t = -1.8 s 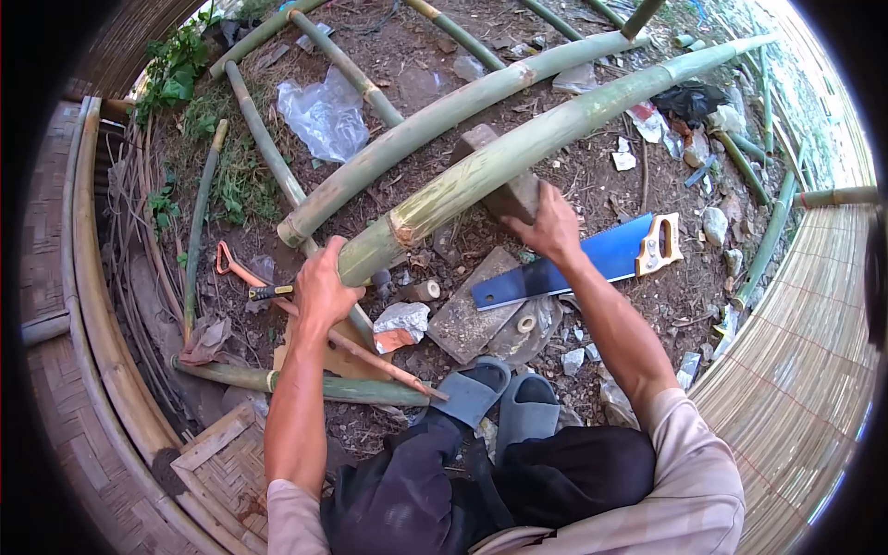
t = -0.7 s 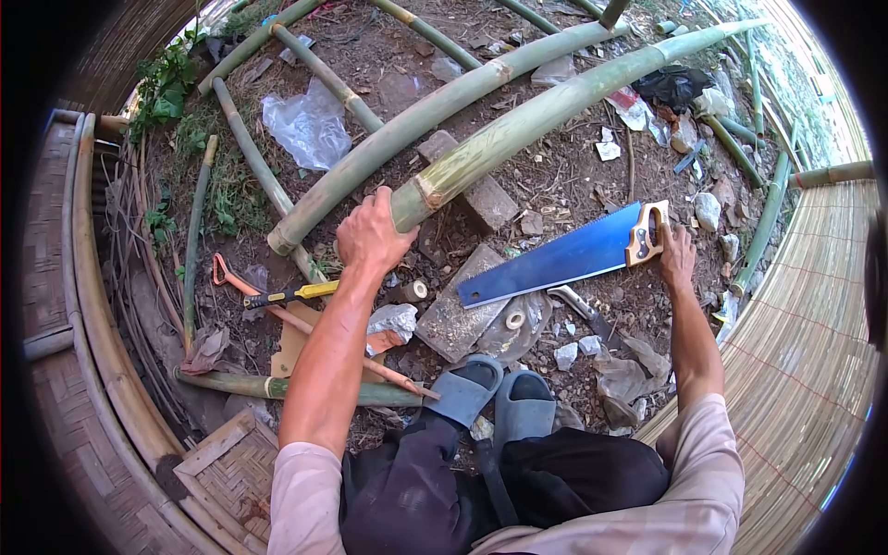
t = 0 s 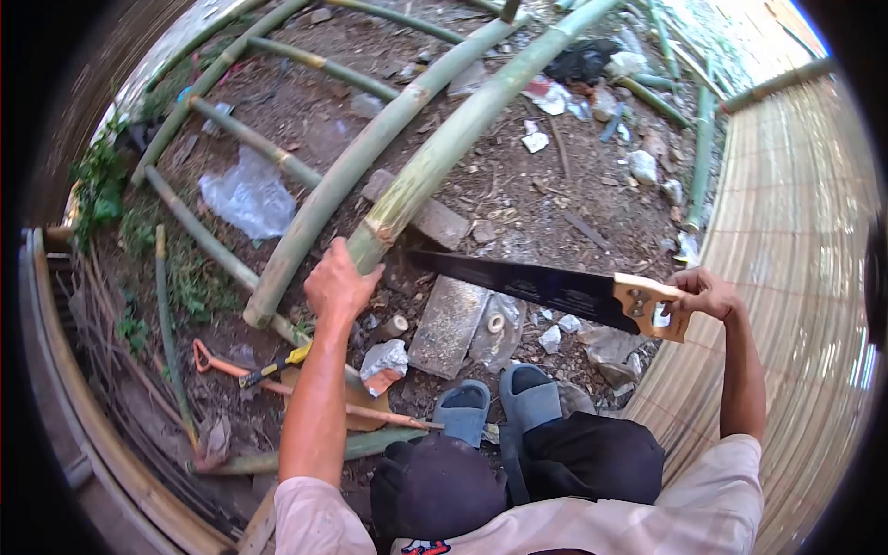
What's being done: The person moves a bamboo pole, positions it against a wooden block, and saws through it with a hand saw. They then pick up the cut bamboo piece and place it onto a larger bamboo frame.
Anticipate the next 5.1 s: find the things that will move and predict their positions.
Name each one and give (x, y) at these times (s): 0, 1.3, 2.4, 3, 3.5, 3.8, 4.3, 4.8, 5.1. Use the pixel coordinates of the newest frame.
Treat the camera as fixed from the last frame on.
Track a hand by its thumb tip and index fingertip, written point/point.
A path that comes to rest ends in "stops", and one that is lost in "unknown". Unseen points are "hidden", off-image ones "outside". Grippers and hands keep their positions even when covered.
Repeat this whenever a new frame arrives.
long green bamboo pole: (465, 125) (455, 138) (452, 141) (445, 144) (451, 142) (450, 140) (456, 141) stops
blue hand saw with wooden handle: (569, 291) (425, 282) (398, 248) (469, 301) (436, 274) (468, 301) (437, 278) (385, 242) (437, 278)
left hand: (380, 269)/(344, 251) (360, 236)/(335, 260) (363, 239)/(336, 260) (369, 275)/(332, 253) (372, 277)/(333, 253) (368, 278)/(331, 253) (377, 279)/(336, 250) stops
right hand: (676, 311)/(667, 302) (510, 364)/(502, 354) (497, 344)/(494, 329) (568, 398)/(552, 379) (530, 367)/(523, 349) (560, 396)/(546, 375) (531, 371)/(527, 352) (484, 340)/(484, 326) (530, 370)/(525, 355)

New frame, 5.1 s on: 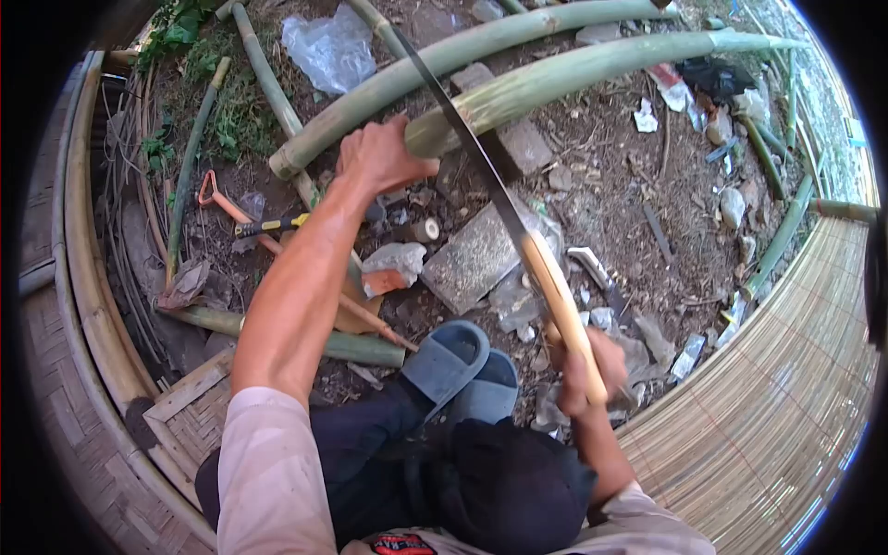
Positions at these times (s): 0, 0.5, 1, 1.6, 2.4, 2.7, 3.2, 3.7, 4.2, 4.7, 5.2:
blue hand saw with wooden handle: (497, 191) (459, 123) (474, 152) (520, 221) (520, 222) (526, 230) (520, 225) (471, 139) (462, 126) (479, 161) (455, 111)
right hand: (558, 339)/(559, 319) (527, 280)/(532, 265) (544, 305)/(548, 285) (591, 367)/(579, 339) (589, 364)/(578, 345) (585, 378)/(582, 355) (581, 363)/(576, 341) (544, 282)/(543, 270) (525, 239)/(525, 230) (548, 293)/(547, 278) (531, 254)/(533, 237)

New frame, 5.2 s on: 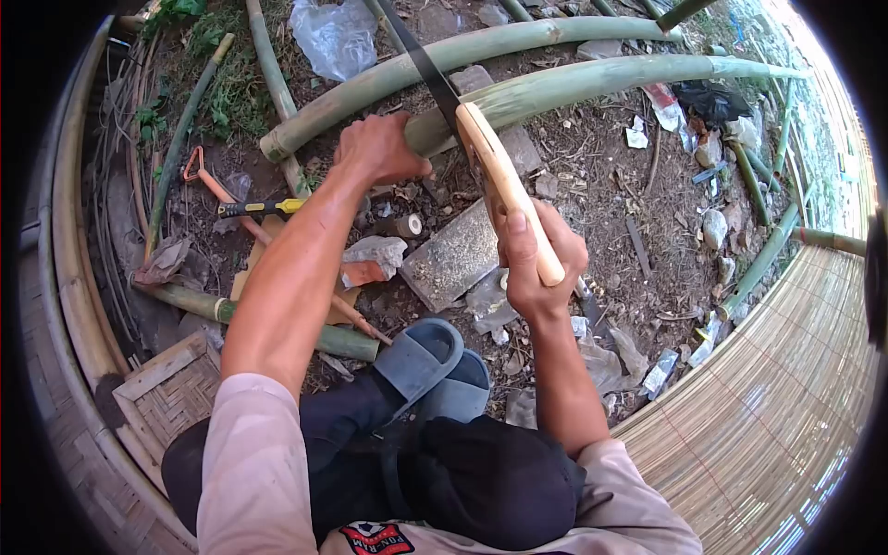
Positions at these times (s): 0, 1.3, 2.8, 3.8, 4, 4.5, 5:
long green bamboo pole: (583, 79) (584, 89) (582, 91) (589, 92) (582, 91) (576, 95) (563, 101)
blue hand saw with wooden handle: (452, 108) (449, 110) (503, 227) (457, 131) (489, 201) (511, 252) (503, 228)
left hand: (424, 169)/(407, 130) (423, 180)/(408, 131) (426, 183)/(411, 139) (429, 185)/(410, 141) (432, 187)/(414, 138) (428, 190)/(411, 141) (430, 180)/(411, 129)
right hand: (514, 255)/(517, 239) (504, 250)/(510, 229) (558, 385)/(552, 357) (507, 264)/(513, 258) (540, 348)/(537, 342) (552, 394)/(549, 380) (546, 359)/(542, 349)

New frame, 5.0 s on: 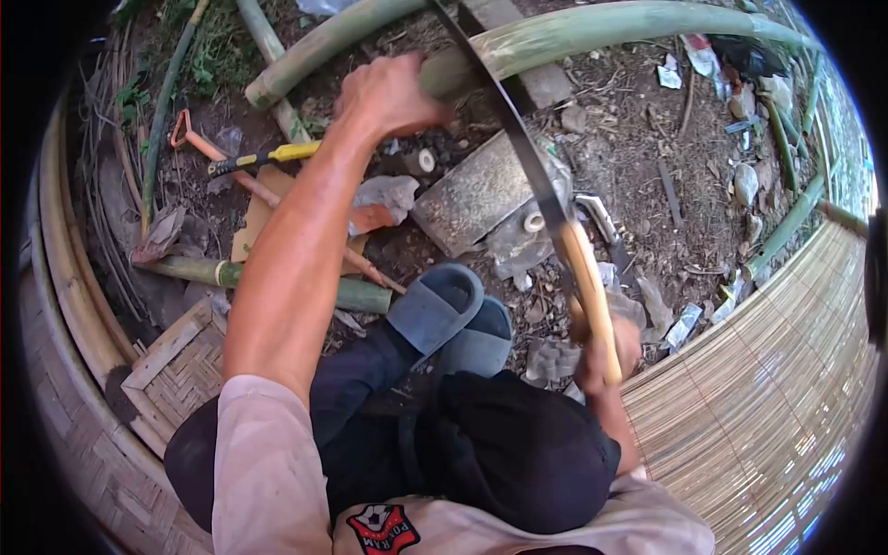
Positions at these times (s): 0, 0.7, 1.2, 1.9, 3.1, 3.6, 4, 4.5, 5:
long green bamboo pole: (597, 26) (625, 23) (603, 17) (627, 40) (628, 30) (604, 39) (614, 37) (621, 52) (620, 46)
blue hand saw with wooden handle: (530, 164) (509, 126) (532, 179) (478, 64) (504, 121) (537, 192) (538, 196) (511, 138) (480, 63)
left hand: (443, 110)/(417, 55) (442, 117)/(417, 64) (439, 117)/(413, 66) (445, 133)/(424, 91) (441, 130)/(422, 83) (439, 134)/(418, 92) (436, 133)/(417, 88) (448, 134)/(427, 87) (442, 128)/(424, 80)
right hand: (580, 316)/(574, 303) (556, 274)/(557, 270) (585, 344)/(577, 327) (523, 197)/(536, 217) (544, 264)/(550, 266) (565, 327)/(562, 313) (584, 367)/(578, 344) (553, 274)/(554, 267) (524, 175)/(531, 192)

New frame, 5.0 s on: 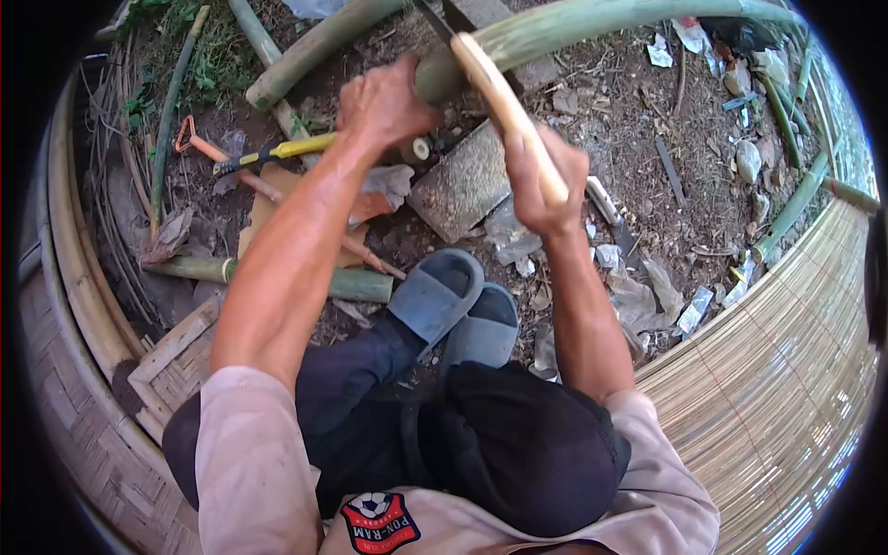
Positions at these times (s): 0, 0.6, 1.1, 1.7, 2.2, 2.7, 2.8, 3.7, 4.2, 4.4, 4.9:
long green bamboo pole: (590, 15) (590, 4) outside outside outside outside outside outside outside (717, 80) (750, 68)
blue hand saw with wooden handle: (455, 44) (523, 165) (517, 160) (497, 117) (492, 115) (440, 45) (496, 124) (449, 62) (726, 174) (732, 281) (673, 294)
short green bamboo piece: hidden hidden hidden hidden hidden hidden hidden (390, 93) (330, 98) (307, 101) (307, 101)
left hand: (430, 114)/(412, 71) (432, 117)/(411, 74) (420, 102)/(400, 66) (402, 69)/(382, 31) (409, 77)/(389, 39) (417, 104)/(400, 60) (420, 102)/(402, 61) (403, 114)/(386, 78) (404, 92)/(382, 18) (549, 164)/(515, 68) (542, 155)/(521, 100)
right hand: (507, 147)/(517, 165) (580, 327)/(575, 313) (581, 343)/(575, 325) (577, 284)/(575, 286) (571, 318)/(580, 309) (511, 187)/(519, 200) (575, 289)/(565, 278) (519, 186)/(524, 202) (668, 373)/(654, 347) (653, 355)/(642, 359) (565, 337)/(586, 334)

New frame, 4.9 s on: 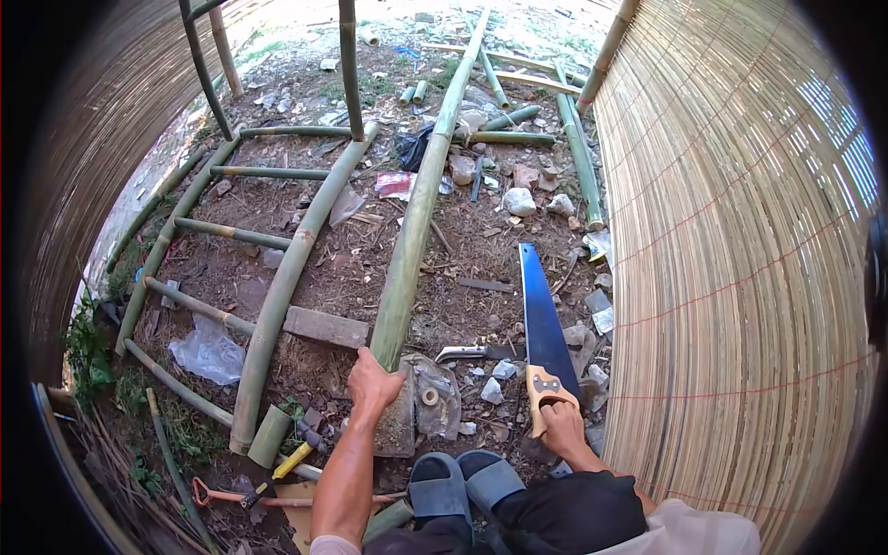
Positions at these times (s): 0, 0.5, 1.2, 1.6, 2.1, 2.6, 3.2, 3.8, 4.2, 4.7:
long green bamboo pole: (423, 197) (318, 265) (342, 285) (303, 305) (314, 315) (301, 299) (285, 344) (278, 342) stops
blue hand saw with wooden handle: (547, 340) (539, 340) (536, 342) (524, 313) (467, 222) (457, 228) (354, 239) stops
left hand: (399, 371)/(365, 355) (281, 493)/(247, 465) (317, 472)/(286, 445) (282, 454)/(247, 428) (299, 458)/(259, 431) (289, 467)/(246, 455) (275, 518)/(277, 526) (269, 503)/(257, 511) (263, 498)/(250, 506) (264, 509)/(253, 512)
right hand: (537, 431)/(544, 416) (548, 427)/(546, 413) (549, 425)/(548, 413) (547, 392)/(557, 393) (501, 285)/(506, 284) (488, 303)/(489, 274) (336, 327)/(302, 302) (321, 328)/(294, 299) (308, 326)/(300, 297) (304, 324)/(299, 297)

